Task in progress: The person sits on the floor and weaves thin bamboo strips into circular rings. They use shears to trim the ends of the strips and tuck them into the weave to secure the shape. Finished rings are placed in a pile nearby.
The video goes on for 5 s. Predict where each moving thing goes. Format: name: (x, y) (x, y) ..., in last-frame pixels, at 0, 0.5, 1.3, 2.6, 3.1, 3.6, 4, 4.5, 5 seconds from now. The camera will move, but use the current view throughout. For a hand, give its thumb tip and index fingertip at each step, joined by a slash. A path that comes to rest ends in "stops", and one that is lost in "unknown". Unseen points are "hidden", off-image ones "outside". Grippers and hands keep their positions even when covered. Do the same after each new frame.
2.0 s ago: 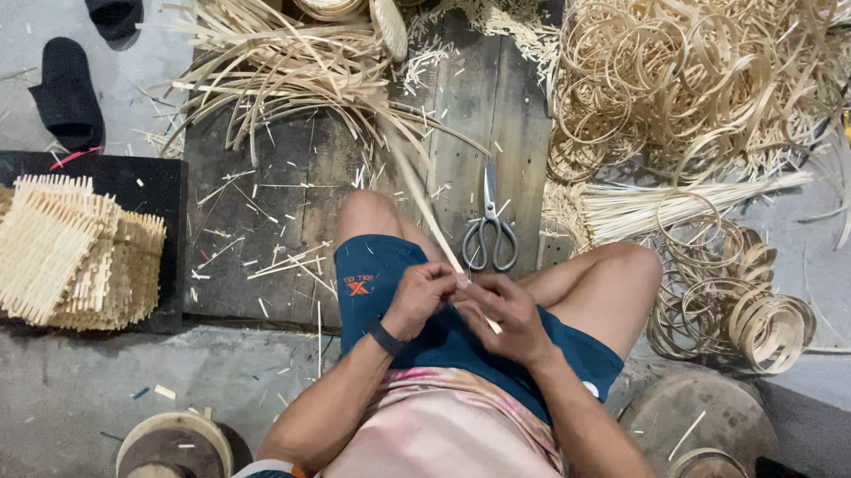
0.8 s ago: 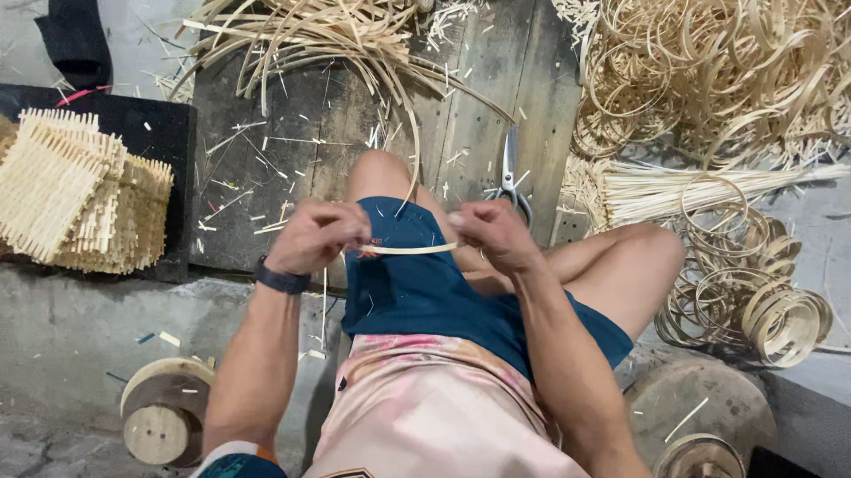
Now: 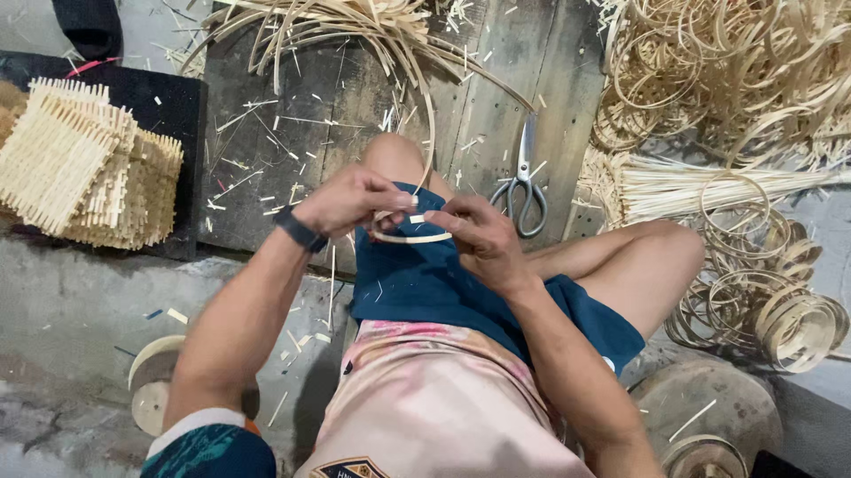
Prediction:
wide bamboo rim strip: (412, 239) (414, 240) (436, 237) (610, 97) (520, 135) (469, 150) (489, 156) (501, 165) (509, 189)
thin bamboo binding strip: hidden hidden hidden hidden hidden hidden (501, 200) (516, 175) (492, 206)
left hand: (404, 198)/(406, 211) (432, 212)/(427, 223) (426, 249)/(416, 263) (549, 210)/(548, 196) (505, 171)/(509, 167) (448, 182)/(455, 184) (471, 193)/(478, 191) (480, 198)/(484, 196) (495, 219)/(501, 209)
right hand: (459, 234)/(427, 215) (458, 240)/(430, 218) (442, 254)/(444, 244) (621, 214)/(624, 211) (644, 181)/(642, 174) (520, 214)/(511, 200) (512, 202)/(502, 189) (498, 205)/(499, 204) (497, 198)/(503, 192)

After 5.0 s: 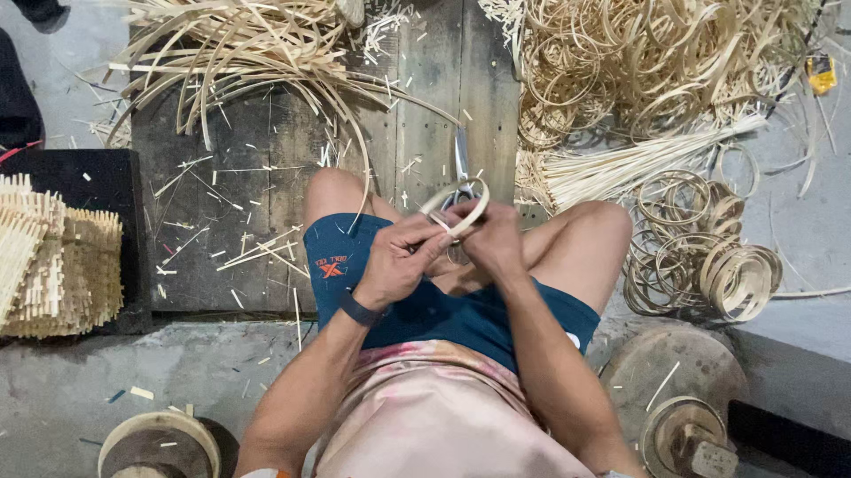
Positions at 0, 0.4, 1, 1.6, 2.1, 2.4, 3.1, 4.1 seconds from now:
wide bamboo rim strip: (455, 208) (424, 192) (489, 243) (426, 183) (474, 216) (439, 184) (477, 209) (427, 227)
thin bamboo binding strip: (445, 226) (439, 191) (500, 233) (386, 255) (540, 300) (425, 205) (426, 208) (434, 291)
left hand: (447, 239)/(452, 228) (440, 231)/(445, 225) (458, 255)/(468, 260) (414, 206)/(415, 217) (446, 242)/(451, 245) (436, 235)/(440, 231) (448, 234)/(458, 227) (436, 205)/(435, 200)
right hand: (448, 217)/(453, 210) (442, 212)/(445, 208) (419, 181)/(417, 193) (432, 270)/(428, 263) (452, 188)/(431, 193) (452, 230)/(455, 211) (433, 216)/(443, 210) (462, 236)/(468, 208)

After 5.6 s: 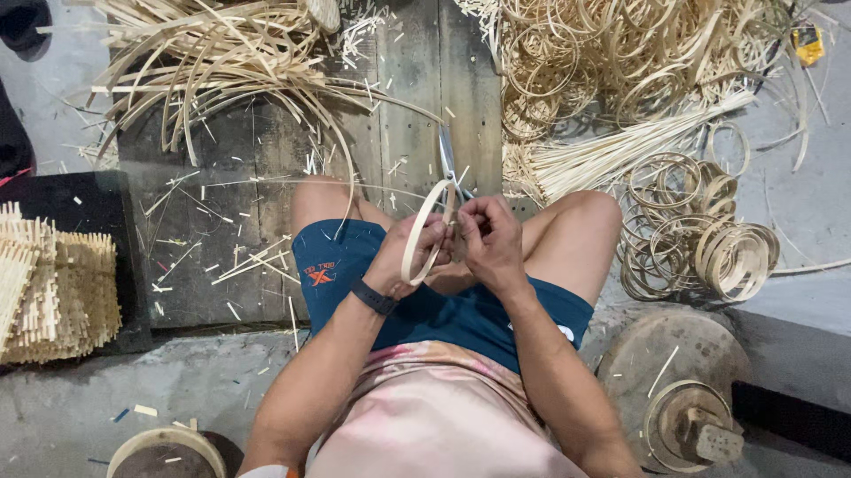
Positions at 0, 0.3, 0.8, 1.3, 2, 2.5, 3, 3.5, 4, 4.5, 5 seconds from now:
wide bamboo rim strip: (429, 231) (449, 246) (445, 254) (502, 243) (498, 198) (491, 182) (443, 191) (472, 225) (452, 187) (451, 174) (453, 205)
thin bamboo binding strip: (352, 186) (352, 194) (341, 187) (471, 363) (483, 352) (553, 343) (532, 337) (467, 354) (438, 341) (423, 341) (464, 324)
left hand: (440, 225)/(452, 223) (436, 215)/(452, 219) (442, 213)/(457, 219) (481, 235)/(484, 223) (483, 244)/(491, 226) (491, 258)/(508, 243) (426, 194)/(431, 179) (437, 170)/(430, 196) (394, 151)/(394, 188) (393, 153)/(397, 186) (404, 168)/(408, 181)
right hand: (460, 216)/(466, 212) (456, 219)/(463, 212) (463, 236)/(459, 226) (491, 230)/(491, 254) (486, 273)/(490, 292) (512, 264)/(518, 287) (592, 213)/(583, 209) (527, 186)/(519, 215) (511, 211)/(490, 225) (503, 212)/(482, 219) (497, 203)/(487, 203)

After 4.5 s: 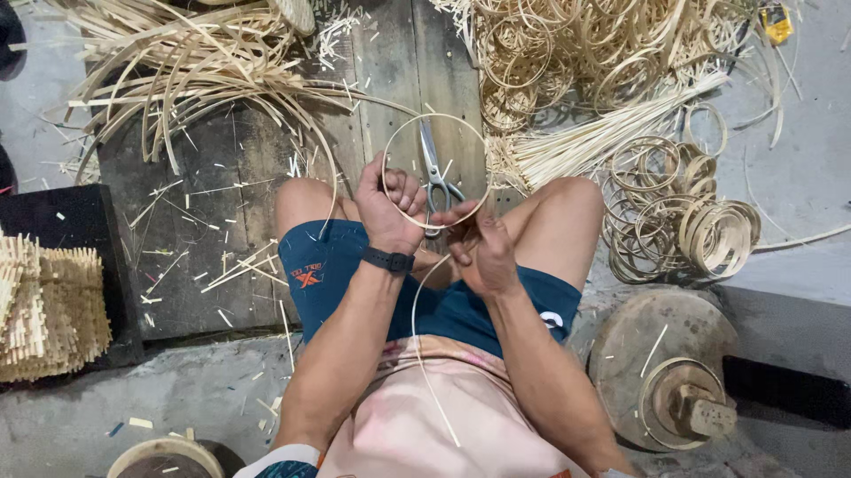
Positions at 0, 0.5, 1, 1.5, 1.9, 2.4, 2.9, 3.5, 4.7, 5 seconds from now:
wide bamboo rim strip: (436, 171) (440, 203) (354, 179) (440, 286) (485, 266) (485, 265) (486, 264) (520, 238) (519, 230) (484, 211)
thin bamboo binding strip: (416, 339) (457, 320) (421, 296) (447, 255) (486, 227) (485, 215) (522, 204) (572, 191) (480, 230) (479, 216)
left hand: (378, 153)/(383, 186) (389, 168)/(394, 181) (337, 225)/(323, 209) (327, 295)/(319, 272) (401, 195)/(399, 212) (480, 231)/(471, 246) (487, 242)/(484, 250) (491, 238)/(495, 252) (485, 251)/(490, 260) (471, 239)/(479, 231)
right hand: (489, 207)/(469, 214) (484, 199)/(474, 200) (465, 184)/(455, 189) (547, 164)/(557, 148) (559, 185)/(570, 168) (520, 253)/(492, 244) (521, 254)/(511, 241) (519, 242)/(528, 208) (483, 215)/(486, 227) (509, 230)/(517, 220)

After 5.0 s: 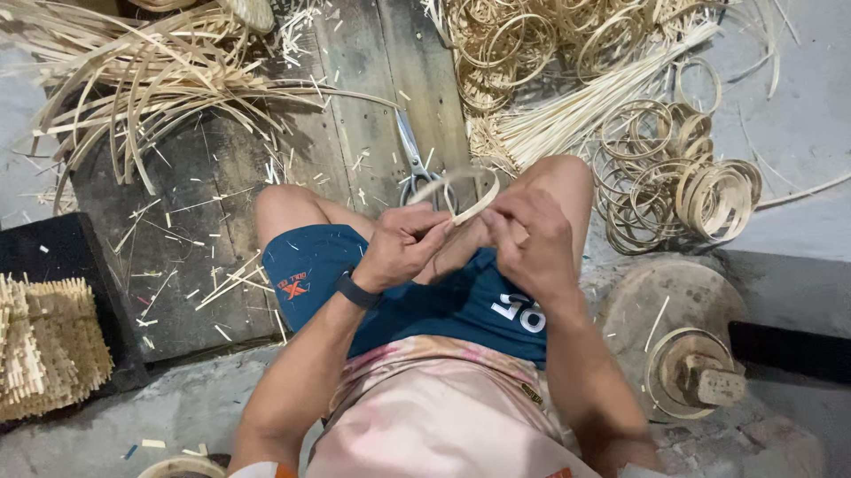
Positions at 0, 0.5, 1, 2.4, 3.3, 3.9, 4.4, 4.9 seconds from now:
wide bamboo rim strip: (456, 195) (446, 189) (511, 247) (427, 174) (451, 185) (418, 209) (461, 283) (423, 233)
thin bamboo binding strip: (449, 202) (466, 140) (481, 195) hidden (407, 229) (441, 218) (461, 314) (464, 246)
left hand: (446, 225)/(453, 216) (450, 220)/(453, 219) (473, 260)/(483, 267) (425, 229)/(429, 217) (434, 224)/(440, 208) (432, 205)/(429, 194) (430, 240)/(438, 236) (428, 215)/(431, 214)
right hand: (483, 213)/(489, 202) (474, 219)/(467, 225) (429, 194)/(425, 212) (430, 252)/(427, 241) (444, 244)/(440, 233) (453, 230)/(457, 208) (454, 221)/(451, 219) (484, 204)/(485, 184)

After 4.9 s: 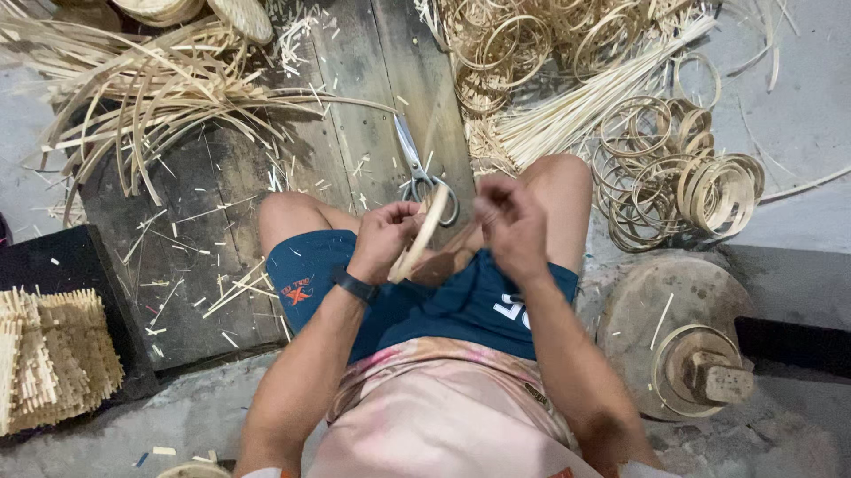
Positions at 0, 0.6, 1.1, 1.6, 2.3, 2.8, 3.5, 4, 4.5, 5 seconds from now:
wide bamboo rim strip: (420, 234) (443, 247) (440, 258) (502, 207) (466, 187) (476, 167) (483, 258) (477, 277) (463, 247) (443, 153)
thin bamboo binding strip: (459, 246) (357, 162) (351, 211) (497, 310) (489, 322) (513, 231) (481, 221) (459, 242) (566, 193) hidden
left hand: (424, 216)/(427, 214) (439, 230)/(439, 226) (442, 217)/(435, 228) (473, 215)/(468, 207) (472, 231)/(473, 221) (472, 230)/(481, 223) (457, 197)/(463, 205) (450, 162)/(455, 216) (442, 168)/(437, 199) (368, 88)/(382, 129)
right hand: (477, 203)/(477, 183) (463, 219)/(469, 214) (448, 230)/(453, 220) (485, 218)/(485, 239) (478, 260)/(490, 282) (526, 266)/(531, 286) (471, 225)/(474, 206) (458, 227)/(456, 215) (455, 190)/(470, 176) (528, 133)/(484, 144)

